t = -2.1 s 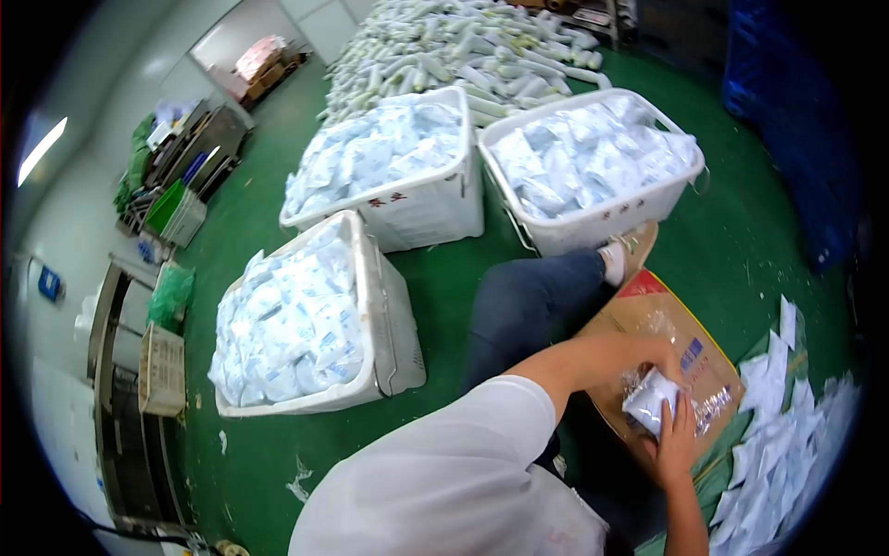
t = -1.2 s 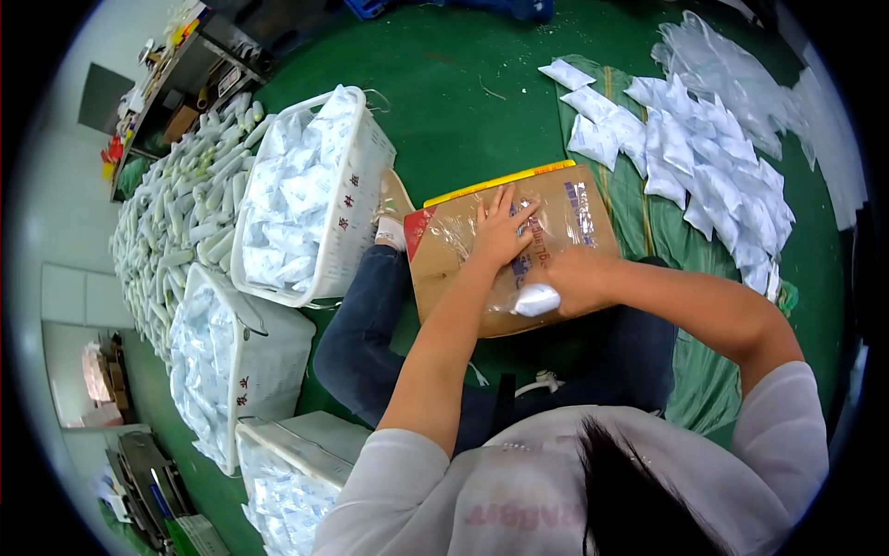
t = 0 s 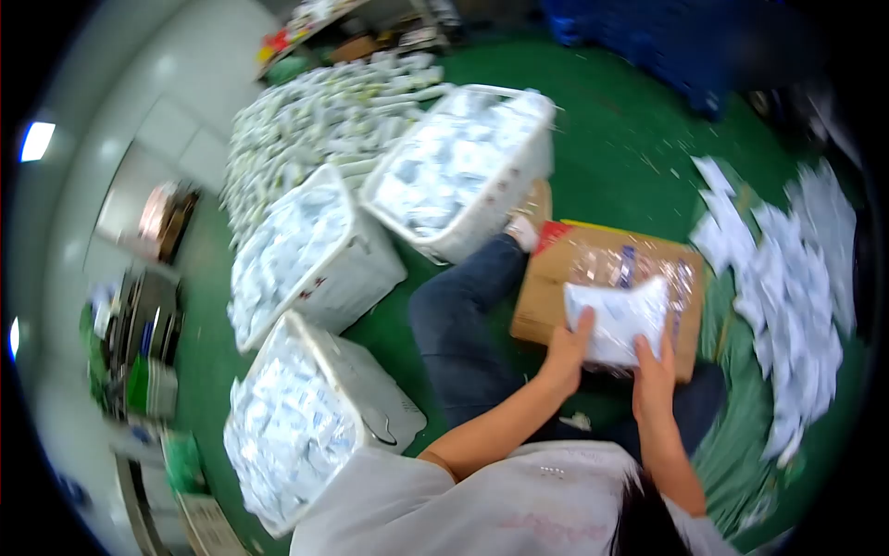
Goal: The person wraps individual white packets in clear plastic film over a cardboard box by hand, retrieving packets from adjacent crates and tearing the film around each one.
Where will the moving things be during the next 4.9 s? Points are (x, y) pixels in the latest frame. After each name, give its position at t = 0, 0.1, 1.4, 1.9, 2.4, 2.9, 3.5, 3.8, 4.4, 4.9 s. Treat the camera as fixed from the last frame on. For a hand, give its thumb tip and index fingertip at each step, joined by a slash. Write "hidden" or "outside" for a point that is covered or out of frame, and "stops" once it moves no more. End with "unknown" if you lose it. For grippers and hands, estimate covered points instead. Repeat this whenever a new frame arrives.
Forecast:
white packet: hidden hidden (773, 268) (773, 298) (635, 267) (635, 267) (631, 329) (628, 321) (622, 308) (612, 308)
left hand: (591, 312)/(599, 310) (595, 315)/(611, 312) (594, 297)/(598, 296) (589, 297)/(589, 280) (575, 289)/(573, 286) (557, 299)/(554, 290) (641, 302)/(638, 295) (638, 305)/(632, 300) (613, 274)/(612, 266) (614, 276)/(625, 246)
right hand: (642, 339)/(648, 317) (649, 337)/(650, 315) (763, 287)/(783, 289) (780, 312)/(784, 307) (680, 253)/(688, 251) (702, 341)/(704, 340) (642, 289)/(648, 288) (638, 350)/(632, 327) (633, 297)/(640, 269) (637, 313)/(631, 299)

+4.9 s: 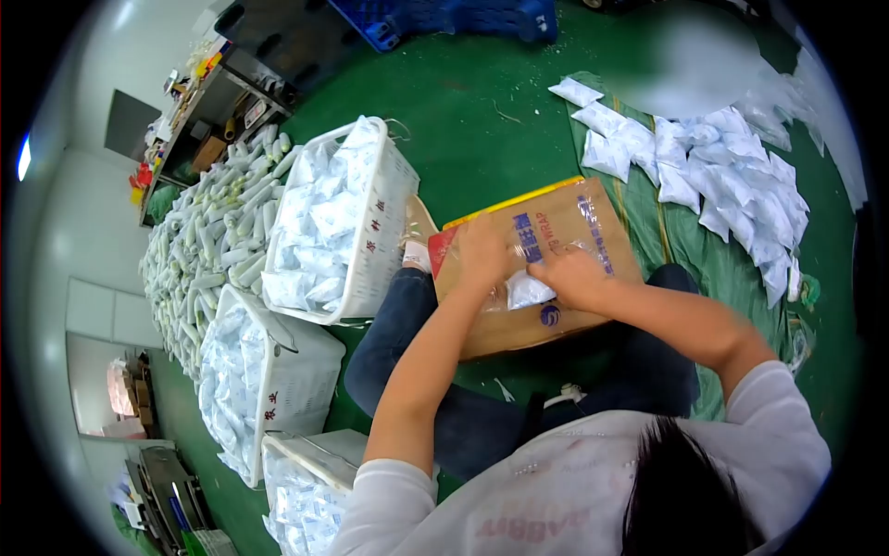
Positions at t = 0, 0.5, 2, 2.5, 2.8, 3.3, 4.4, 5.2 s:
white packet: (528, 289) (571, 410) (490, 316) (180, 301) (206, 333) hidden hidden hidden
white packet: (678, 189) (678, 189) (678, 189) (678, 189) (678, 189) (678, 189) (532, 226) (520, 297)
left hand: (514, 256)/(511, 221) (560, 284)/(570, 257) (491, 343)/(497, 319) (164, 309)/(179, 304) (254, 297)/(255, 293) (514, 293)/(517, 281) (487, 298)/(482, 299) (455, 383)/(459, 387)
right hand: (555, 281)/(540, 272) (591, 426)/(580, 398) (540, 313)/(528, 307) (564, 351)/(556, 336) (576, 347)/(567, 337) (690, 238)/(691, 231) (538, 260)/(526, 224) (692, 332)/(697, 333)

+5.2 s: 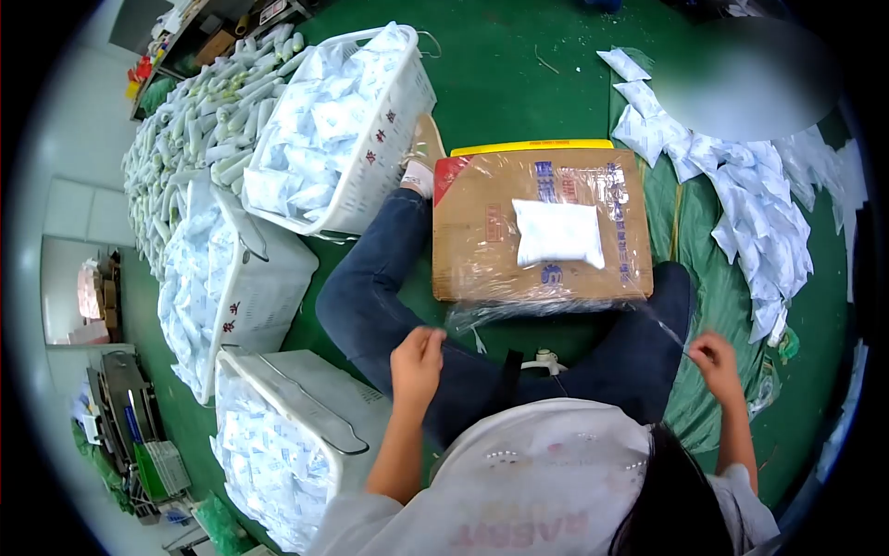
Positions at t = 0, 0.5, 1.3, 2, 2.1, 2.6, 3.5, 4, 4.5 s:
white packet: (557, 234) (557, 234) (557, 234) (587, 292) (572, 237) (573, 204) (571, 246) (547, 197) (567, 323)
yellow roll of clear plastic film: (532, 146) (534, 149) (534, 149) (546, 146) stops
left hand: (440, 327)/(443, 332) (510, 297)/(510, 269) (512, 288)/(512, 277) (536, 300)/(538, 295) (545, 190)/(542, 192) (562, 261)/(576, 219) (547, 223)/(534, 209) (497, 150)/(489, 140) (570, 232)/(586, 201)
right hand: (691, 340)/(696, 343) (622, 301)/(622, 274) (621, 283)/(620, 276) (634, 309)/(637, 307) (597, 201)/(599, 203) (622, 249)/(618, 231) (587, 245)/(581, 229) (567, 207)/(559, 196) (588, 337)/(578, 314)

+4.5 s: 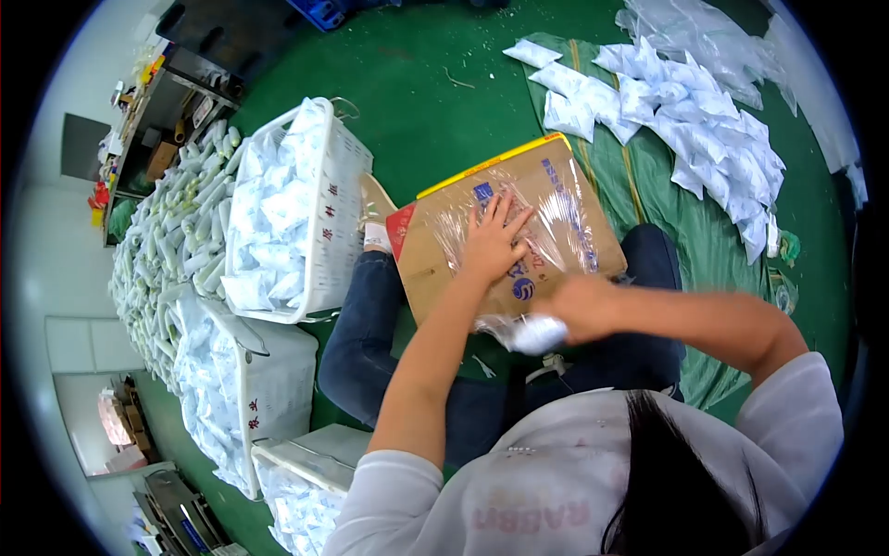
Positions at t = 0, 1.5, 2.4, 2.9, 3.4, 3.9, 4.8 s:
white packet: (538, 334) (419, 330) (246, 292) stops
white packet: (568, 115) (568, 115) (568, 115) (562, 117) (507, 203) (502, 209) (532, 265)
left hand: (525, 242)/(529, 207) (407, 361)/(406, 325) (276, 251)/(270, 243) (284, 239)/(275, 221) (448, 272)/(435, 281) (454, 262)/(462, 272) (537, 283)/(538, 251)
right hand: (568, 336)/(552, 318) (514, 307)/(505, 281) (653, 196)/(651, 190) (575, 138)/(568, 94) (543, 228)/(503, 179) (577, 250)/(583, 237) (530, 230)/(529, 225)

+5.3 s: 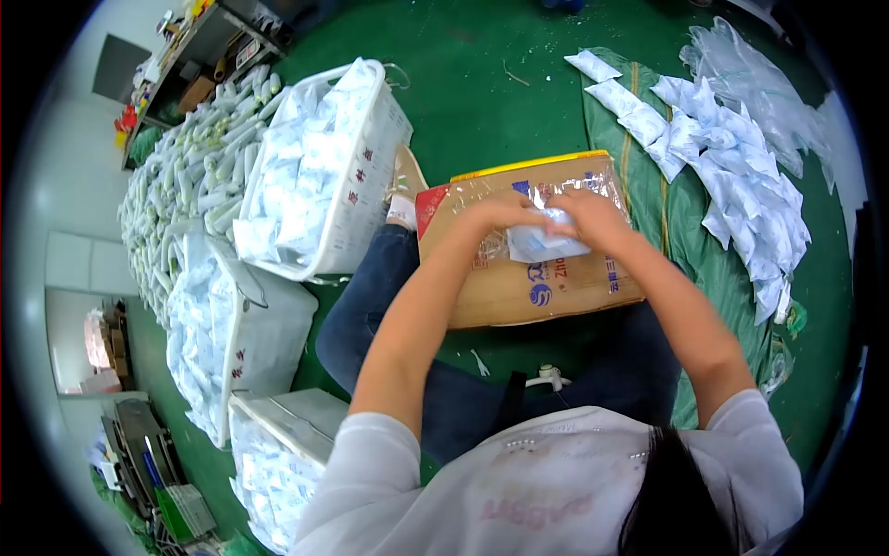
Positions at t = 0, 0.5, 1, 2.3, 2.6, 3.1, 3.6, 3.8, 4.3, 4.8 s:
white packet: (546, 238) (543, 217) (541, 304) (537, 307) (534, 291) (295, 102) (287, 138) (285, 141) hidden hidden
white packet: (667, 158) (667, 158) (667, 158) hidden hidden hidden (664, 141) (662, 147) (567, 193) (548, 204)
left hand: (550, 226)/(543, 216) (523, 184)/(522, 189) (558, 256)/(565, 214) (497, 300)/(505, 296) (538, 328)/(542, 303) (302, 126)/(277, 107) (284, 143)/(261, 143) (282, 143)/(258, 144) (474, 248)/(447, 235) (482, 250)/(486, 258)
right hand: (560, 231)/(552, 205) (556, 232)/(539, 200) (567, 314)/(551, 287) (561, 324)/(578, 266) (572, 288)/(542, 278) (641, 288)/(632, 279) (652, 142)/(682, 170) (651, 149)/(682, 166) (598, 234)/(577, 179) (614, 275)/(616, 248)

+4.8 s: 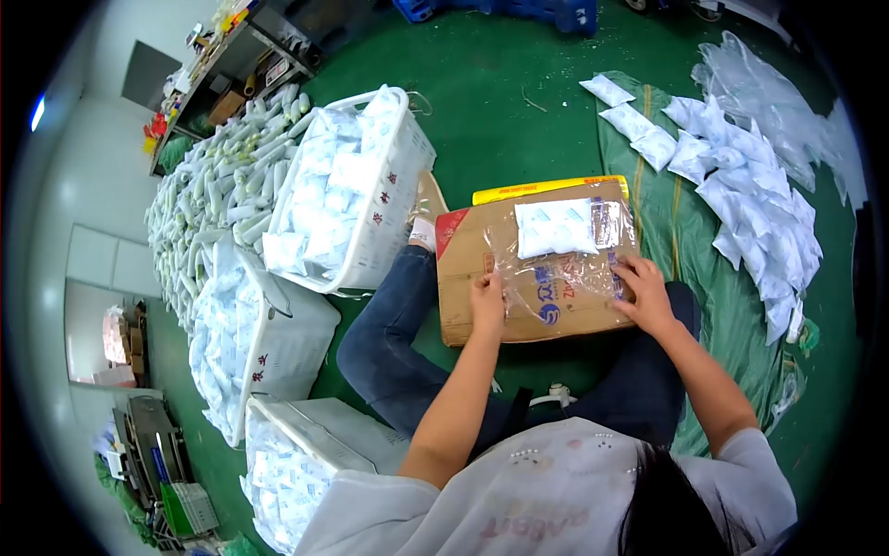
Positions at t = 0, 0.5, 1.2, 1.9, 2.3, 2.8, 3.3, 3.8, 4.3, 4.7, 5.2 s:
white packet: (556, 228) (542, 318) (553, 276) (547, 244) (538, 251) (556, 392) (673, 398) (553, 339) (552, 303) (288, 196) (348, 132)
left hand: (495, 271)/(499, 278) (452, 364)/(456, 370) (543, 303)/(553, 263) (535, 212)/(538, 218) (534, 219)/(540, 177) (567, 263)/(572, 229) (539, 299)/(545, 270) (526, 320)/(524, 310) (537, 334)/(535, 309) (293, 212)/(282, 208) (356, 146)/(345, 134)
right hand: (618, 295)/(619, 269) (651, 367)/(651, 362) (568, 280)/(564, 256) (561, 270)/(544, 238) (562, 241)/(549, 234) (579, 410)/(571, 388) (675, 419)/(678, 389) (591, 321)/(607, 260) (587, 298)/(563, 283) (608, 329)/(602, 321) (645, 313)/(640, 305)

